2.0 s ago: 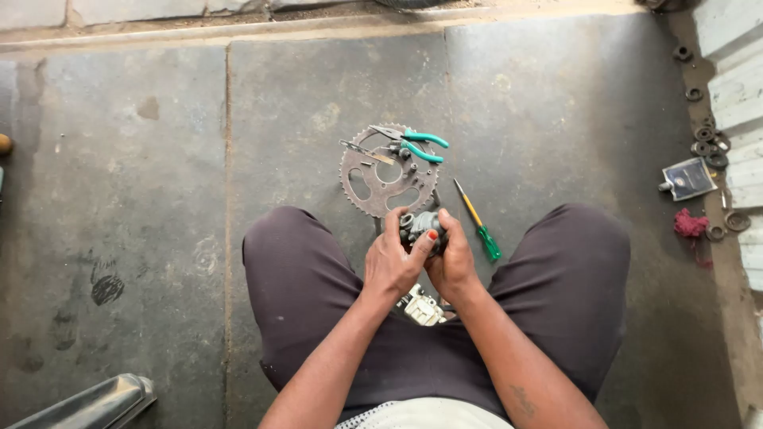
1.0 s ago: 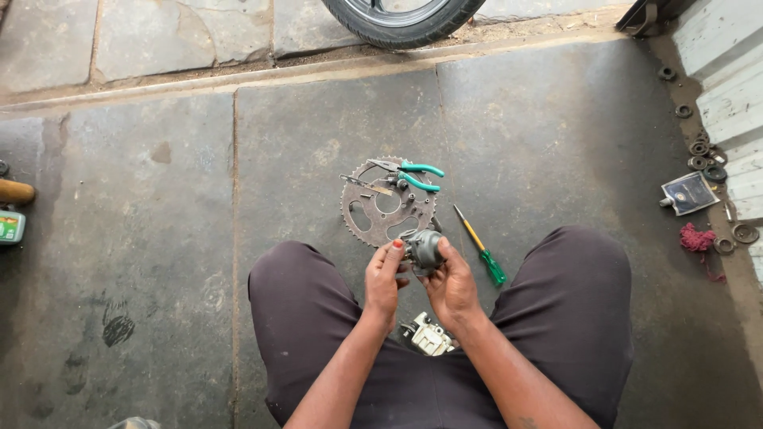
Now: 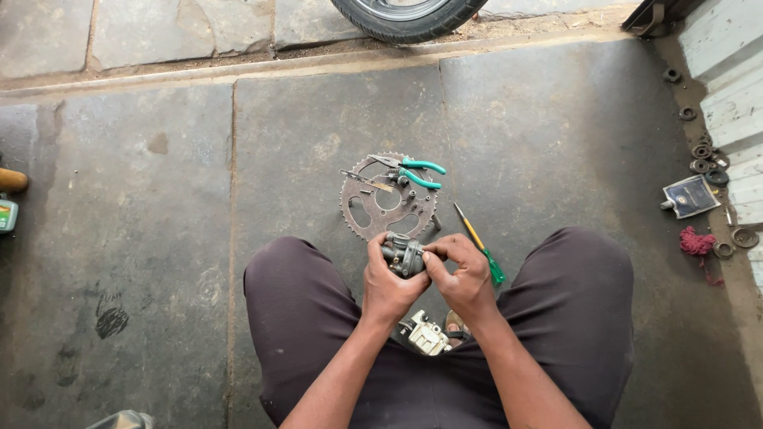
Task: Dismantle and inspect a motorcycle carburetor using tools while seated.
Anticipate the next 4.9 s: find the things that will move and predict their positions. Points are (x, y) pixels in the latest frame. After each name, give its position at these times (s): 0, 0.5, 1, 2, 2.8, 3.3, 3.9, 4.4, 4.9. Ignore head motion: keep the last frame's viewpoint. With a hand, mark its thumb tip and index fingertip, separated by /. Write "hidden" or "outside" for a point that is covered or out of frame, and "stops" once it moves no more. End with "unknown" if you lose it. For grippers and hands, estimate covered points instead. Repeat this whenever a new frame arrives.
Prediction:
grey metal carburetor: (403, 255) (403, 255) (404, 257) (400, 257) (386, 256) (365, 255) (359, 244) (385, 254) (375, 247)
green and yellow screwdriver: (478, 243) (478, 243) (478, 243) (478, 243) (478, 243) (478, 243) (554, 235) (620, 228) (394, 328)
left hand: (433, 267)/(391, 233) (432, 268)/(387, 233) (431, 268)/(390, 234) (431, 268)/(390, 235) (404, 263)/(379, 230) (380, 258)/(358, 231) (378, 249)/(352, 218) (395, 259)/(383, 227) (395, 248)/(374, 223)
right hand: (428, 257)/(429, 250) (428, 258)/(427, 249) (427, 252)/(430, 250) (425, 255)/(428, 248) (577, 257)/(574, 242) (538, 211)/(527, 197) (567, 167)/(548, 159) (599, 200)/(577, 196) (552, 268)/(560, 254)

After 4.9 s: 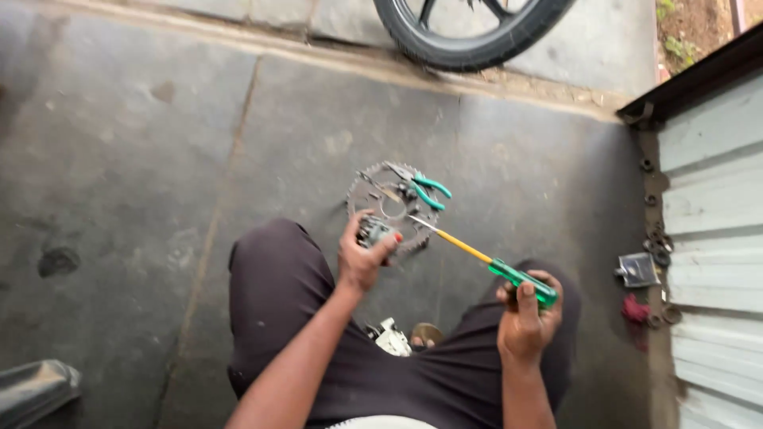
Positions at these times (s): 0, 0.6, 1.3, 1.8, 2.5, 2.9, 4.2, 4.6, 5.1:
green and yellow screwdriver: (483, 257) (430, 241) (419, 255) (424, 255) (429, 250) (428, 256) (429, 255) (458, 279) (466, 280)
right hand: (526, 283)/(534, 273) (498, 282)/(519, 266) (498, 287)/(519, 272) (500, 287)/(522, 272) (500, 278)/(520, 263) (497, 287)/(512, 276) (488, 287)/(504, 280) (482, 287)/(492, 270) (482, 270)/(503, 263)

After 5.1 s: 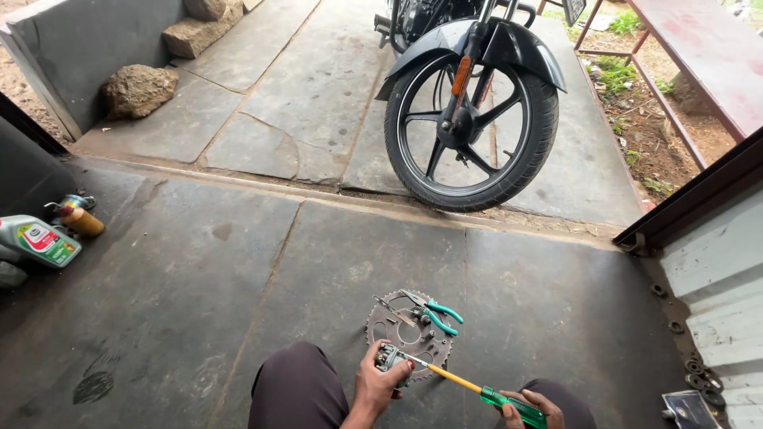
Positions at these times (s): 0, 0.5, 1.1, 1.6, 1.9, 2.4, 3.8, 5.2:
grey metal carburetor: (391, 360) (393, 360) (406, 369) (410, 373) (411, 374) (411, 375) (416, 366) (420, 380)
green and yellow screwdriver: (473, 387) (477, 390) (450, 377) (444, 380) (444, 381) (438, 384) (452, 379) (441, 392)
left hand: (410, 361)/(395, 344) (412, 361)/(397, 345) (425, 377)/(403, 345) (431, 390)/(404, 342) (430, 393)/(406, 345) (428, 390)/(406, 346) (431, 386)/(417, 334) (412, 356)/(429, 368)
right hand: (509, 400)/(529, 393) (510, 404)/(528, 396) (437, 364)/(438, 361) (432, 375)/(430, 371) (429, 377)/(428, 371) (430, 379)/(431, 376) (434, 369)/(437, 369) (407, 390)/(430, 362)

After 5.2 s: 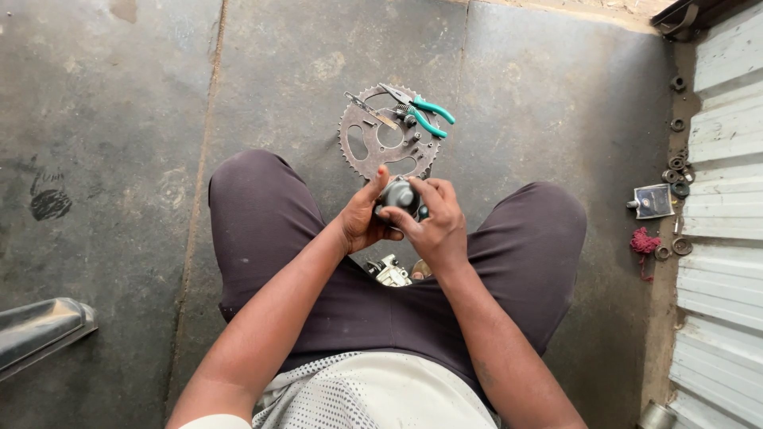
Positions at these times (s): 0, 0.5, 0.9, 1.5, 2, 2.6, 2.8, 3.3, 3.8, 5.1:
grey metal carburetor: (399, 200) (401, 206) (411, 217) (410, 242) (396, 223) (365, 175) (352, 177) (361, 178) (361, 177) (366, 182)
green and yellow screwdriver: (423, 212) (491, 208) (556, 190) (448, 200) (472, 197) (419, 261) (410, 266) (403, 264) (402, 259) (401, 256)
left hand: (389, 175)/(410, 185) (406, 201)/(414, 186) (426, 252)/(423, 186) (422, 275)/(408, 186) (371, 185)/(403, 196) (339, 154)/(356, 152) (324, 152)/(348, 154) (339, 154)/(357, 157) (339, 154)/(358, 158) (347, 157)/(363, 163)
right hand: (385, 213)/(412, 180) (525, 215)/(548, 198) (546, 245)/(535, 225) (439, 244)/(425, 240) (459, 238)/(447, 234) (435, 310)/(438, 283) (431, 316)/(436, 280) (426, 309)/(430, 275) (426, 303)/(430, 273) (429, 285)/(425, 268)

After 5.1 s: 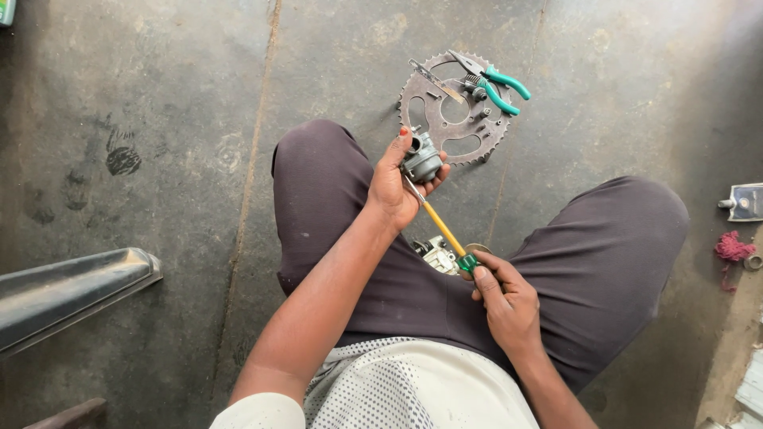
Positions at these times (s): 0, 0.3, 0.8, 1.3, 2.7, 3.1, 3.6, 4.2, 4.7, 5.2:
grey metal carburetor: (420, 158) (413, 159) (414, 160) (417, 157) (445, 169) (465, 163) stops
green and yellow screwdriver: (451, 238) (456, 242) (457, 239) (453, 237) (477, 196) (504, 195) (504, 194) (504, 190) (501, 190) (507, 186)
left hand: (403, 131)/(417, 138) (395, 129)/(412, 141) (397, 130)/(411, 141) (403, 131)/(413, 139) (441, 154)/(440, 150) (464, 182)/(464, 146) (471, 172)/(463, 141) (476, 178)/(466, 140) (473, 180)/(466, 144) (467, 175)/(463, 142)
right hand: (478, 272)/(475, 253) (477, 278)/(483, 255) (477, 275)/(483, 252) (470, 276)/(472, 254) (458, 194)/(465, 188) (484, 188)/(483, 187) (484, 188)/(491, 183) (488, 186)/(504, 176) (484, 186)/(501, 171) (480, 186)/(501, 167)

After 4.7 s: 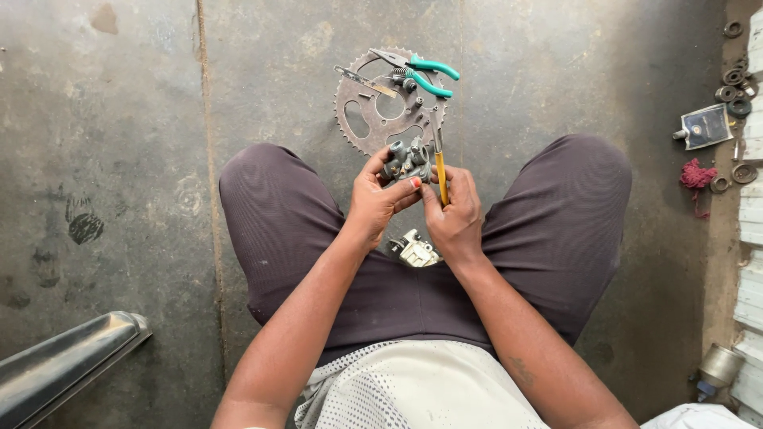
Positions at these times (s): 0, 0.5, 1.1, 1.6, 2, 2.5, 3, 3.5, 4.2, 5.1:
grey metal carburetor: (407, 162) (404, 162) (404, 164) (401, 165) (402, 165) (401, 165) (389, 159) (346, 148) stops
green and yellow screwdriver: (442, 186) (449, 179) (441, 180) (438, 179) (439, 180) (439, 180) (439, 178) (407, 207) stops
left hand: (414, 180)/(403, 146) (408, 177)/(400, 144) (408, 178)/(400, 148) (406, 178)/(397, 150) (407, 178)/(397, 150) (407, 178)/(397, 149) (386, 162)/(384, 143) (336, 144)/(337, 134) (340, 142)/(335, 131) (344, 141)/(336, 128)
right hand: (426, 185)/(437, 167) (423, 185)/(439, 162) (419, 186)/(437, 159) (422, 185)/(435, 159) (420, 187)/(436, 158) (420, 186)/(435, 158) (431, 183)/(434, 160) (410, 214)/(409, 201) stops

